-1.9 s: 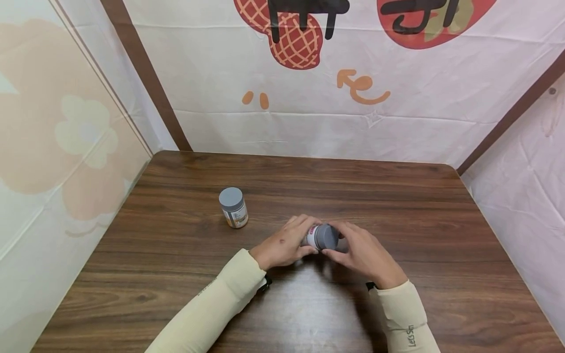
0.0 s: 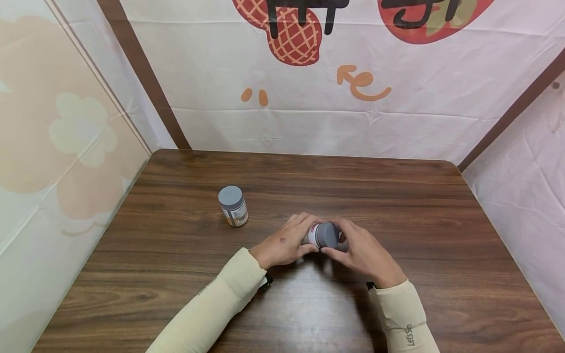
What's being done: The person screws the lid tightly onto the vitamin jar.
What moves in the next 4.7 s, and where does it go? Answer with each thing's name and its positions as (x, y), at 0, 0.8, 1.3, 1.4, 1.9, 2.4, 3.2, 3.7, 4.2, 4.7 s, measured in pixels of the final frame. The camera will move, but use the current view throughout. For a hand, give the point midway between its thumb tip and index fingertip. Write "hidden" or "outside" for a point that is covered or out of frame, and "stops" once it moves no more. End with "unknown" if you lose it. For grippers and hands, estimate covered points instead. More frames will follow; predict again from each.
vitamin jar with gray lid: (320, 235) (322, 237) (323, 237) (323, 237) (323, 236) (324, 232) (324, 227) (329, 226) (336, 224) (341, 222)
left hand: (310, 235) (312, 236) (313, 236) (314, 236) (312, 236) (311, 232) (311, 226) (317, 224) (322, 220) (328, 219)
right hand: (313, 237) (314, 237) (315, 236) (316, 236) (316, 237) (320, 234) (321, 234) (326, 232) (332, 230) (338, 228)

